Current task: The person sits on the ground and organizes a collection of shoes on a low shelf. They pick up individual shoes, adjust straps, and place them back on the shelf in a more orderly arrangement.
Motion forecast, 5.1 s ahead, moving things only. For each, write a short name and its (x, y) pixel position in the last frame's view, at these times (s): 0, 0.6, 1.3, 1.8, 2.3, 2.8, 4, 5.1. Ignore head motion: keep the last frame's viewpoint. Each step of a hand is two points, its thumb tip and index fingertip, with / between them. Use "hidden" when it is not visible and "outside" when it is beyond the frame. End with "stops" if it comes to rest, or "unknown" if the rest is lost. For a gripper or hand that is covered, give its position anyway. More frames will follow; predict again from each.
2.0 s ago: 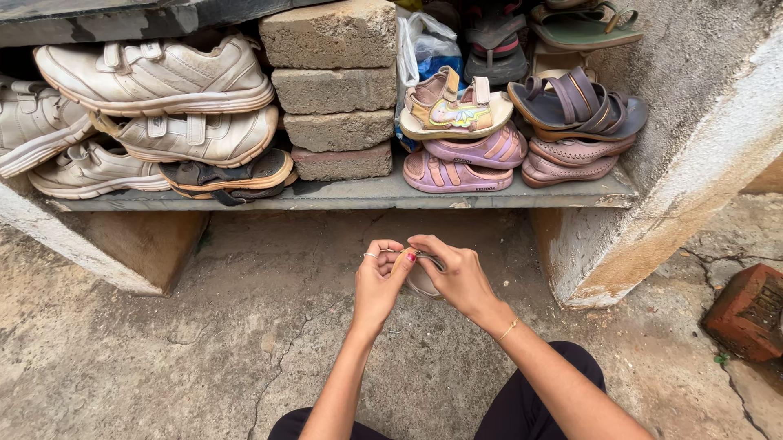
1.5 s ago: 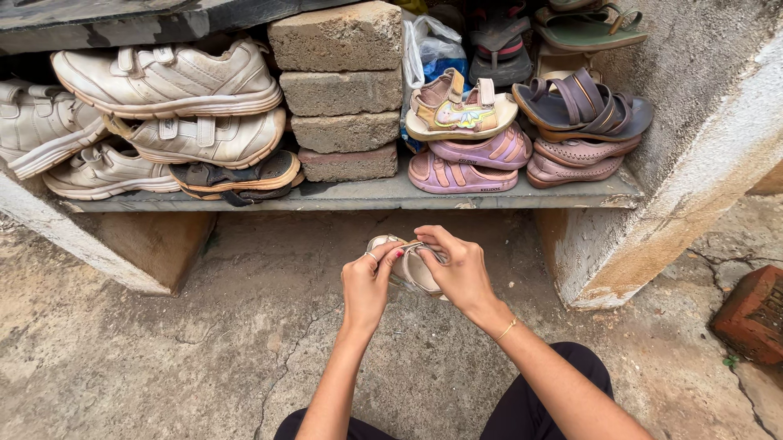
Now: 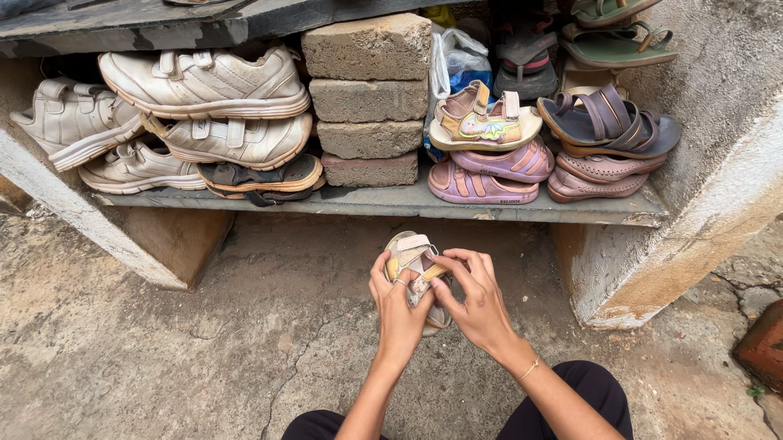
small yellow and beige child's sandal: (417, 279) (432, 287) (436, 286) (426, 298) (429, 297) (422, 306) (427, 307) (438, 320)
left hand: (434, 291)/(421, 281) (453, 310)/(432, 295) (463, 315)/(445, 295) (457, 317)/(442, 296) (421, 290)/(431, 289) (413, 286)/(423, 289) (432, 302)/(432, 303) (409, 290)/(416, 284)
right hand: (436, 283)/(437, 259) (493, 248)/(482, 257) (483, 245)/(476, 253) (443, 308)/(426, 292) (446, 296)/(440, 269) (426, 302)/(424, 281) (456, 279)/(453, 261) (443, 308)/(437, 299)

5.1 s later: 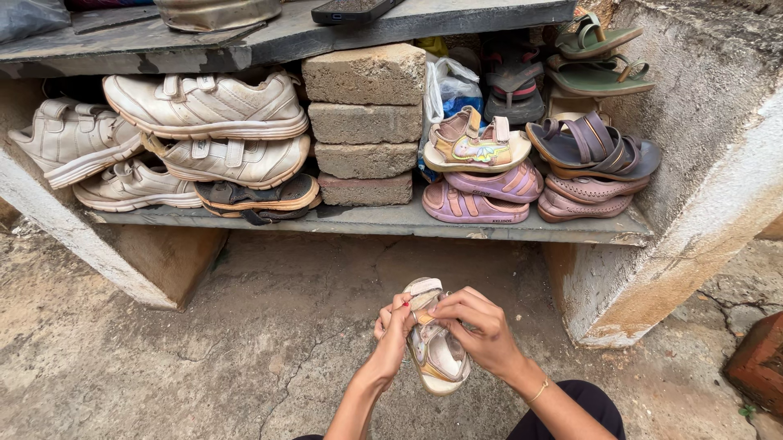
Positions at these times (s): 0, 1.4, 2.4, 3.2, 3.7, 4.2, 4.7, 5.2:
small yellow and beige child's sandal: (434, 336) (431, 317) (444, 325) (454, 326) (454, 303) (450, 309) (451, 315) (454, 315)
left hand: (405, 306)/(412, 300) (447, 330)/(438, 325) (428, 294)/(430, 284) (459, 286)/(453, 289) (455, 293)/(447, 293) (452, 291)/(442, 295) (450, 297)/(444, 300) (448, 293)/(448, 291)
right hand: (439, 323)/(433, 314) (436, 305)/(432, 281) (438, 285)/(429, 291) (461, 295)/(458, 288) (466, 287)/(462, 277) (464, 289)/(470, 284) (464, 299)/(470, 298) (464, 298)/(476, 284)

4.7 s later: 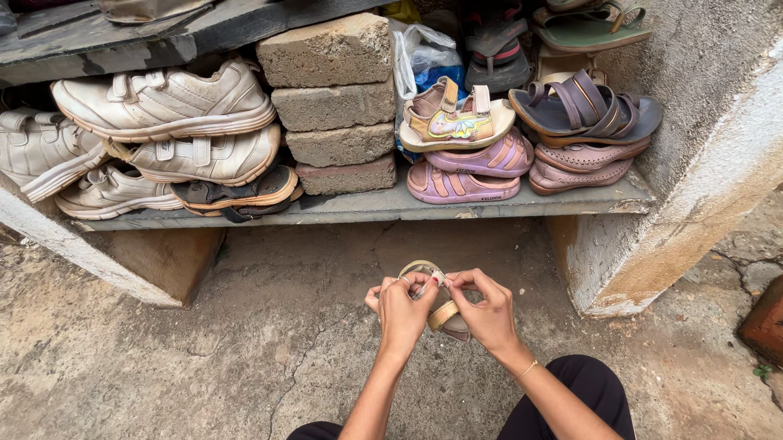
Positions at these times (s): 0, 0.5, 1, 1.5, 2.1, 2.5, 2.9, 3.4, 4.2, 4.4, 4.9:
small yellow and beige child's sandal: (437, 302) (439, 302) (435, 297) (436, 301) (417, 295) (422, 299) (428, 299) (436, 305) (409, 309) (401, 294) (408, 278)
left hand: (435, 282)/(430, 286) (432, 280)/(433, 276) (429, 270)/(427, 268) (435, 290)/(427, 271) (422, 279)/(412, 261) (422, 280)/(411, 266) (420, 284)/(410, 264) (415, 288)/(410, 265) (403, 279)/(398, 270) (406, 279)/(397, 267) (391, 270)/(379, 267)
right hand: (449, 285)/(456, 283) (448, 284)/(460, 268) (447, 269)/(453, 261) (432, 280)/(453, 279) (428, 263)/(435, 258) (424, 266)/(426, 263) (429, 261)/(430, 256) (443, 256)/(440, 255) (415, 320)/(410, 305) (415, 313)/(406, 298) (439, 272)/(440, 265)

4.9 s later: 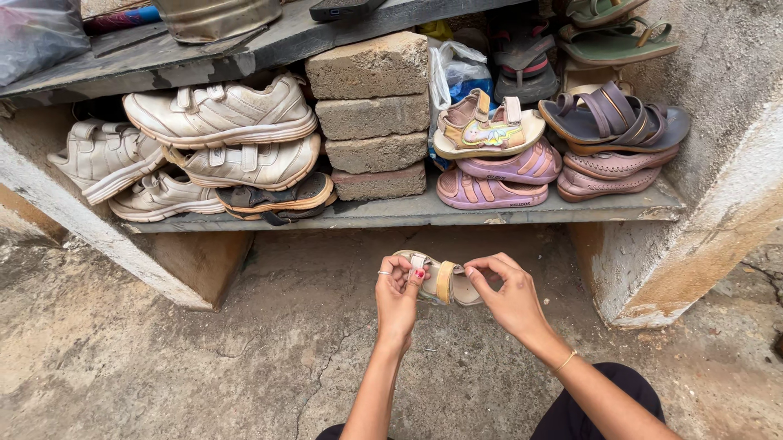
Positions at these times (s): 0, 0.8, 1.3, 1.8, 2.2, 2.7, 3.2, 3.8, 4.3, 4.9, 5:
small yellow and beige child's sandal: (439, 279) (450, 260) (439, 260) (432, 265) (440, 254) (444, 241) (438, 240) (437, 253) (427, 282) (416, 290) (417, 288)
left hand: (423, 271)/(411, 268) (417, 252)/(413, 245) (421, 273)/(414, 266) (410, 263)/(419, 267) (419, 249)/(429, 257) (435, 220)/(433, 228) (437, 230)/(430, 230) (440, 234)/(428, 232) (408, 228)/(400, 249) (356, 242)/(373, 261) (359, 242)/(375, 261)
right hand: (470, 272)/(470, 267) (487, 260)/(478, 234) (483, 261)/(480, 240) (477, 266)/(470, 244) (482, 253)/(478, 228) (469, 266)/(481, 223) (449, 247)/(449, 216) (444, 230)/(453, 228) (462, 256)/(460, 253) (419, 322)/(432, 267) (417, 325)/(424, 272)

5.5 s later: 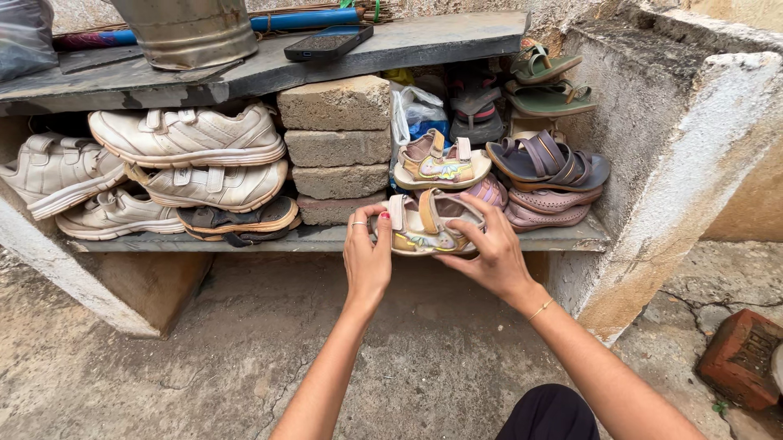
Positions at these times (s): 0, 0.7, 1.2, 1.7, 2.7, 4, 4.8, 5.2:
small yellow and beige child's sandal: (428, 227) (453, 144) (455, 140) (446, 130) (461, 130) (438, 90) (454, 99) (454, 99)
small yellow and beige child's sandal: (442, 164) (442, 164) (442, 164) (442, 164) (442, 164) (431, 166) (453, 166) (450, 235)
left hand: (385, 215)/(382, 212) (436, 177)/(420, 144) (435, 181)/(420, 146) (374, 207)/(357, 167) (447, 206)/(442, 167) (463, 204)/(443, 177) (447, 196)/(450, 169) (435, 265)/(423, 237)
right hand: (443, 257)/(452, 220) (462, 176)/(479, 121) (473, 167)/(506, 119) (431, 187)/(429, 159) (474, 163)/(485, 116) (449, 119)/(458, 89) (460, 192)/(469, 141) (430, 263)/(445, 216)

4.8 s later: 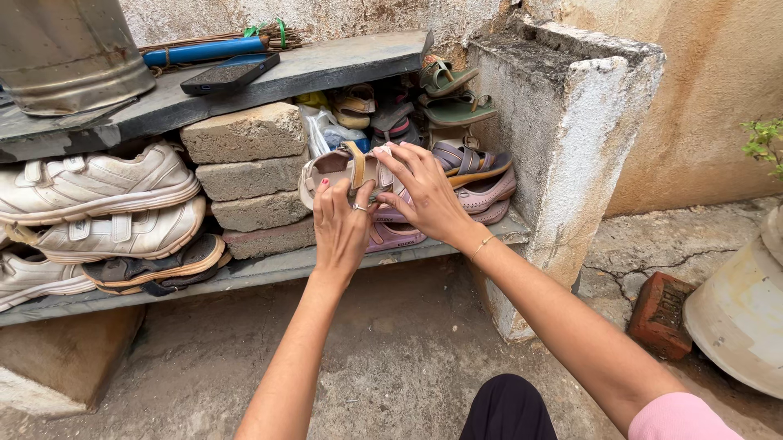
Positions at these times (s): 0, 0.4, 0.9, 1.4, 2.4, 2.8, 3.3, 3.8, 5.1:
small yellow and beige child's sandal: (350, 178) (360, 252) (371, 295) (376, 301) (386, 333) (401, 335) (411, 341) (406, 336) (400, 324)
left hand: (372, 205)/(368, 178) (372, 274)/(351, 249) (394, 328)/(382, 286) (392, 341)/(383, 296) (394, 350)/(388, 340) (406, 346)/(399, 343) (406, 359)/(402, 357) (399, 347)/(400, 356) (402, 355)/(404, 341)
right hand: (380, 200)/(379, 149) (362, 274)/(368, 225) (385, 307)/(383, 291) (392, 318)/(390, 306) (406, 332)/(400, 323) (409, 345)/(402, 334) (415, 331)/(412, 337) (413, 332)/(409, 340) (406, 343)/(395, 326)

